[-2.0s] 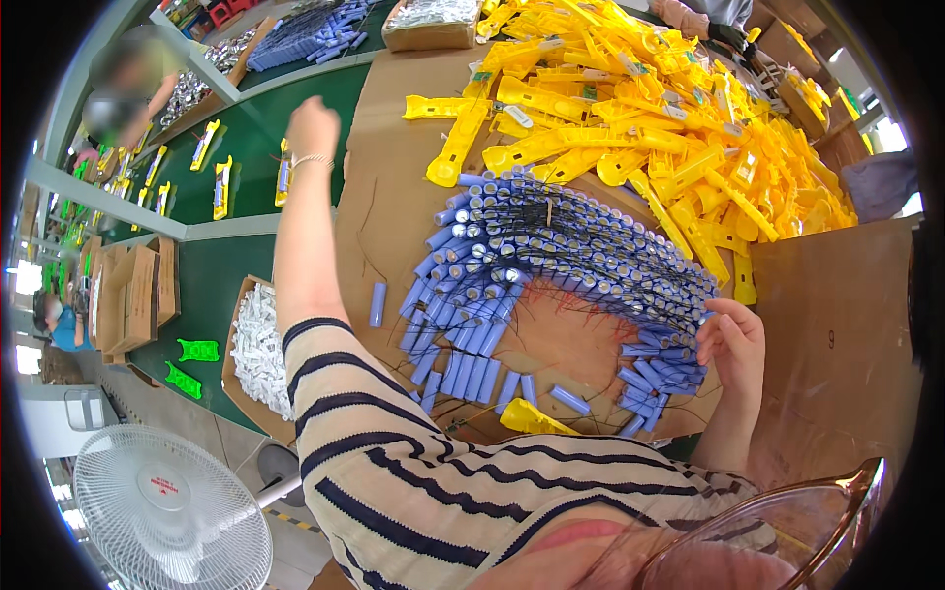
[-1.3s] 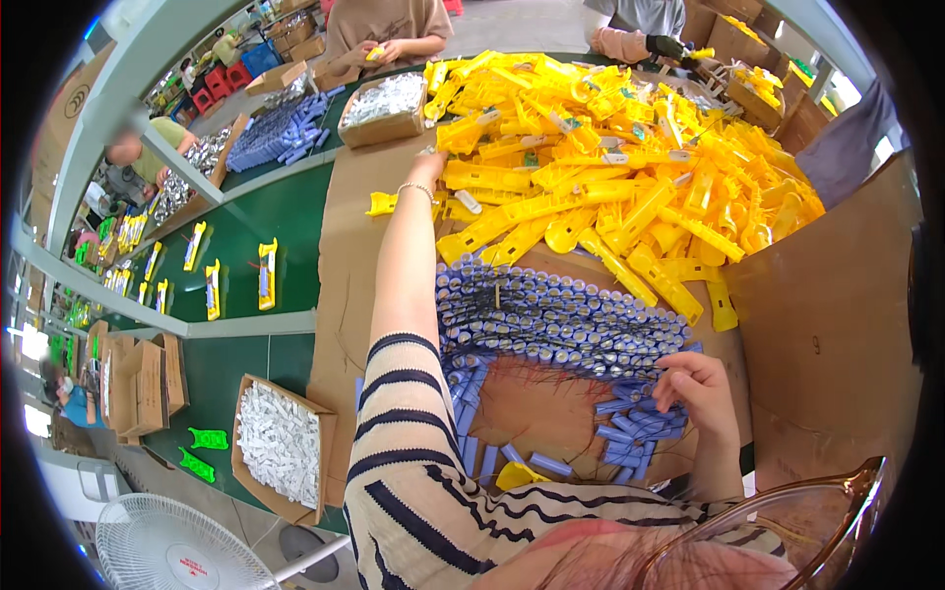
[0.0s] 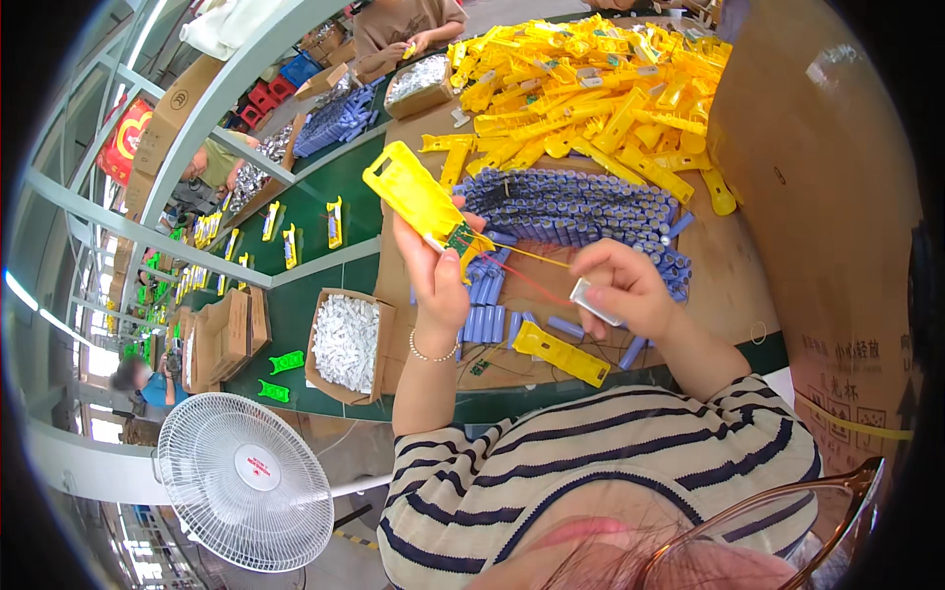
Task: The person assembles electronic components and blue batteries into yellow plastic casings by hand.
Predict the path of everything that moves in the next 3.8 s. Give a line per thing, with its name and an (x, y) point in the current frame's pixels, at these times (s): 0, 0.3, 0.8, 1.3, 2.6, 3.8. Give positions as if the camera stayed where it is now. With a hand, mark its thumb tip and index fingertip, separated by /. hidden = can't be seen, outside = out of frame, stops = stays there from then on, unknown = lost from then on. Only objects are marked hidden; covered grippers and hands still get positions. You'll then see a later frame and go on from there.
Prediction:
yellow plastic casing with circuit board: (424, 204) (487, 233) (566, 278) (577, 284) (547, 277) (503, 285)
small white wired component: (595, 301) (585, 263) (552, 233) hidden hidden hidden
left hand: (457, 248)/(413, 189) (500, 278)/(475, 220) (555, 322)/(556, 267) (564, 316)/(574, 286) (557, 326)/(545, 286) (517, 311)/(508, 284)
right hand: (588, 289)/(565, 264) (597, 282)/(582, 290) (581, 259)/(580, 255) (584, 262)/(569, 235) (556, 290)/(548, 238) (536, 326)/(540, 315)

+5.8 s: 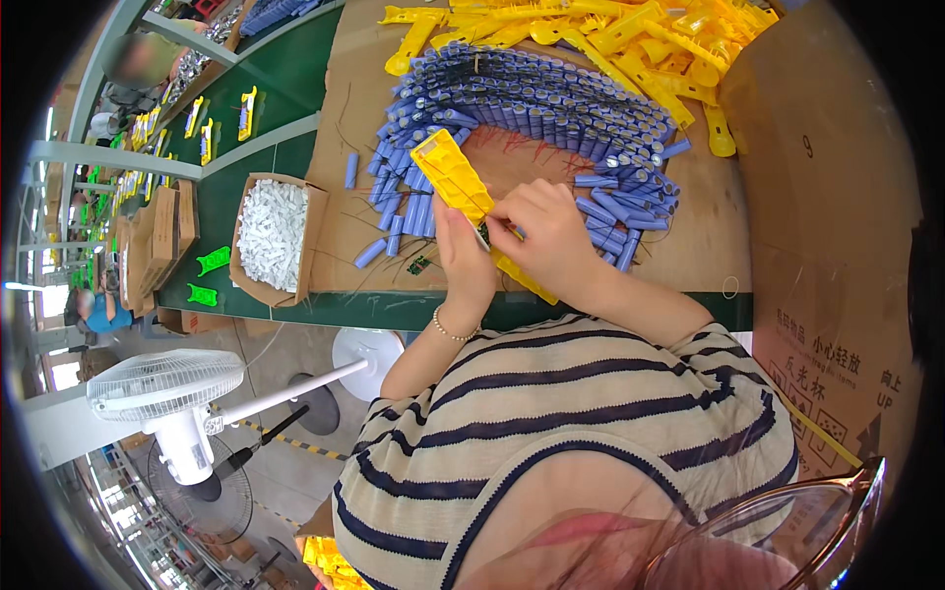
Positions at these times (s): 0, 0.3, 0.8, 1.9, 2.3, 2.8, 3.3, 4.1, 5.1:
yellow plastic casing with circuit board: (459, 184) (446, 205) (405, 241) (466, 184) (467, 181) (462, 183) (465, 188) (455, 185) (455, 177)
blue cylindrical battery: hidden hidden hidden (481, 191) (485, 190) (482, 191) (497, 193) (505, 210) (515, 198)
left hand: (456, 207)/(459, 171) (461, 226)/(449, 194) (415, 249)/(404, 222) (496, 224)/(468, 179) (498, 223)/(470, 178) (497, 221)/(471, 181) (497, 219)/(466, 177) (486, 220)/(451, 176) (470, 206)/(452, 175)
right hand: (496, 226)/(504, 225) (485, 243)/(485, 234) (467, 148)/(468, 143) (473, 206)/(483, 195) (474, 201)/(490, 195) (479, 198)/(477, 195) (489, 200)/(485, 194) (493, 217)/(493, 195) (488, 212)/(500, 215)

